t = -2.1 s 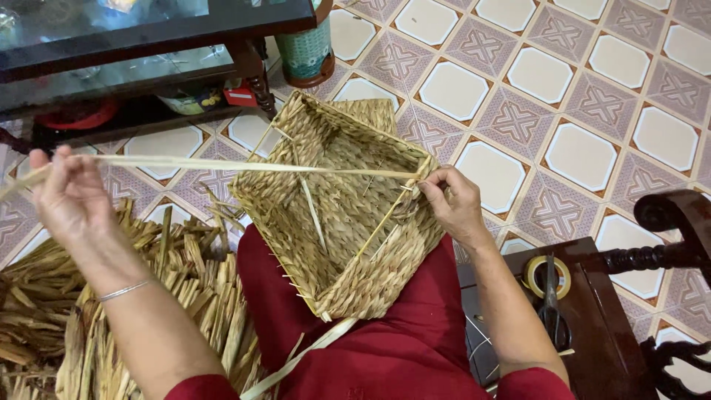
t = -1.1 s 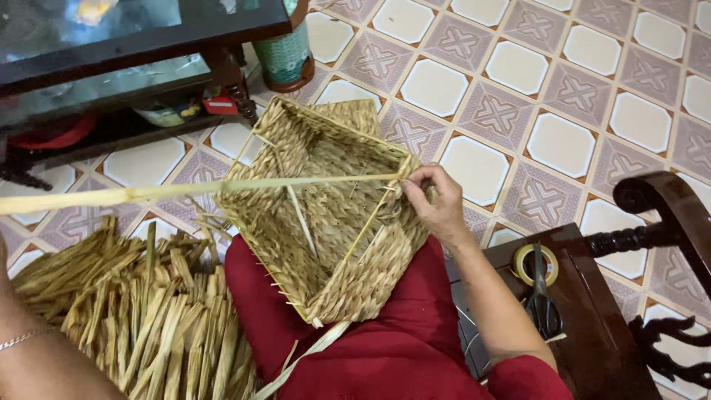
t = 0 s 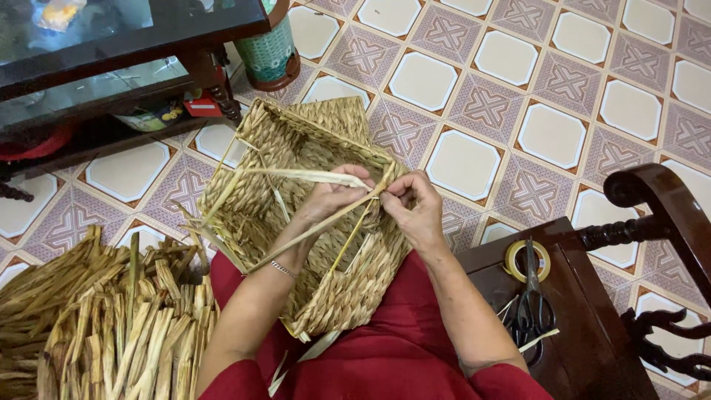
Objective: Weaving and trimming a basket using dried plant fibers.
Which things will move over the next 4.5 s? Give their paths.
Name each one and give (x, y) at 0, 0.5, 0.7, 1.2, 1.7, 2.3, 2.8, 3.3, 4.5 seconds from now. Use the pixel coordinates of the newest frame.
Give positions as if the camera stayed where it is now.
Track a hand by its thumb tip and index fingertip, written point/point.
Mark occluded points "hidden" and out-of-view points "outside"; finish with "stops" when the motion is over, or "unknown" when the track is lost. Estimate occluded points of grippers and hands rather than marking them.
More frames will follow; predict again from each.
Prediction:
square woven basket: (306, 217) (304, 216) (304, 216) (306, 217) (306, 216) (313, 221) (316, 217) stops
long dried fiber weaving strip: (239, 174) (231, 162) (226, 146) (236, 158) (240, 162) (273, 167) (473, 258) (475, 280) (447, 291)
left hand: (363, 188)/(365, 173) (373, 188)/(371, 182) (372, 188)/(373, 185) (370, 187)/(374, 183) (370, 191)/(376, 183) (375, 189)/(376, 182) (371, 187)/(376, 181) (374, 188)/(378, 186) (376, 196)/(371, 200)
right hand: (384, 195)/(391, 191) (384, 195)/(394, 188) (383, 197)/(391, 191) (384, 198)/(390, 192) (385, 199)/(387, 191) (415, 222)/(422, 218) (564, 325)/(567, 323) (566, 365)/(577, 360) (419, 246)/(422, 249)

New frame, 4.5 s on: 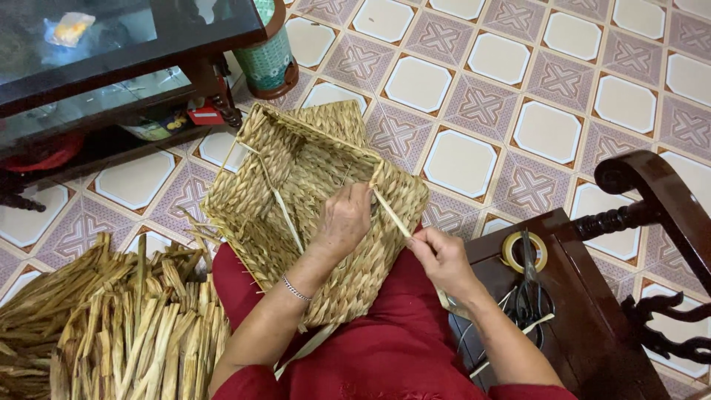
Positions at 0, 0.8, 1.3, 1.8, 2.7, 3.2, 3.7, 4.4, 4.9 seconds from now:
long dried fiber weaving strip: (439, 283) (384, 276) (231, 178) (215, 187) (193, 215) (235, 182) (228, 162) (241, 165) (236, 168)
left hand: (367, 192)/(362, 196) (344, 181)/(353, 187) (189, 168)/(209, 168) (130, 187)/(115, 188) (57, 220)/(78, 220) (346, 192)/(344, 186) (347, 192)/(348, 184) (358, 188)/(356, 181) (348, 194)/(354, 188)
right hand: (410, 240)/(414, 242) (373, 189)/(383, 150) (378, 192)/(384, 165) (368, 197)/(375, 189) (371, 204)/(393, 151) (373, 203)/(389, 153) (372, 201)/(388, 153) (373, 200)/(383, 187) (372, 205)/(377, 195)

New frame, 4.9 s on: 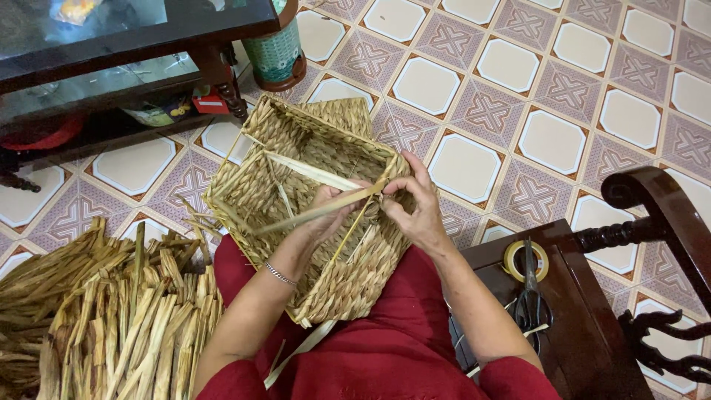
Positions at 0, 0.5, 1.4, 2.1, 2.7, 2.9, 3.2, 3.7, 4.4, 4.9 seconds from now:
long dried fiber weaving strip: (250, 159) (277, 169) (468, 275) (431, 280) (424, 282) (408, 288) (398, 262) (250, 153) (242, 157) (221, 164)
left hand: (360, 192)/(366, 186) (370, 187)/(375, 184) (375, 191)/(377, 182) (377, 192)/(372, 193) (377, 196)/(369, 199) (385, 203)/(370, 199) (368, 183)/(366, 198) (233, 141)/(247, 140) (150, 131)/(133, 117) (108, 160)/(108, 154)
right hand: (385, 204)/(390, 194) (402, 221)/(409, 224) (555, 356)/(561, 354) (391, 223)/(398, 226) (403, 239)/(405, 249) (388, 244)/(386, 248) (394, 184)/(395, 162) (380, 192)/(390, 160) (385, 204)/(396, 153) (383, 205)/(396, 154)

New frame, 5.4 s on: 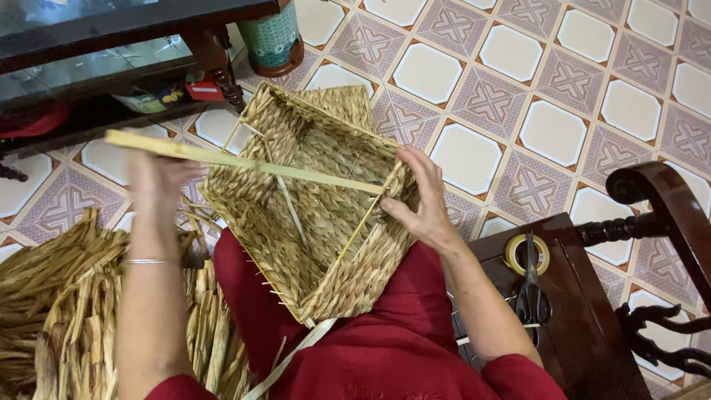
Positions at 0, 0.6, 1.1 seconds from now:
long dried fiber weaving strip: (217, 158) (230, 141) (270, 101)
left hand: (136, 132)/(173, 142) (368, 186)/(369, 178) (376, 186)/(375, 174)
right hand: (384, 205)/(400, 154) (389, 201)/(401, 152) (388, 196)/(405, 172)

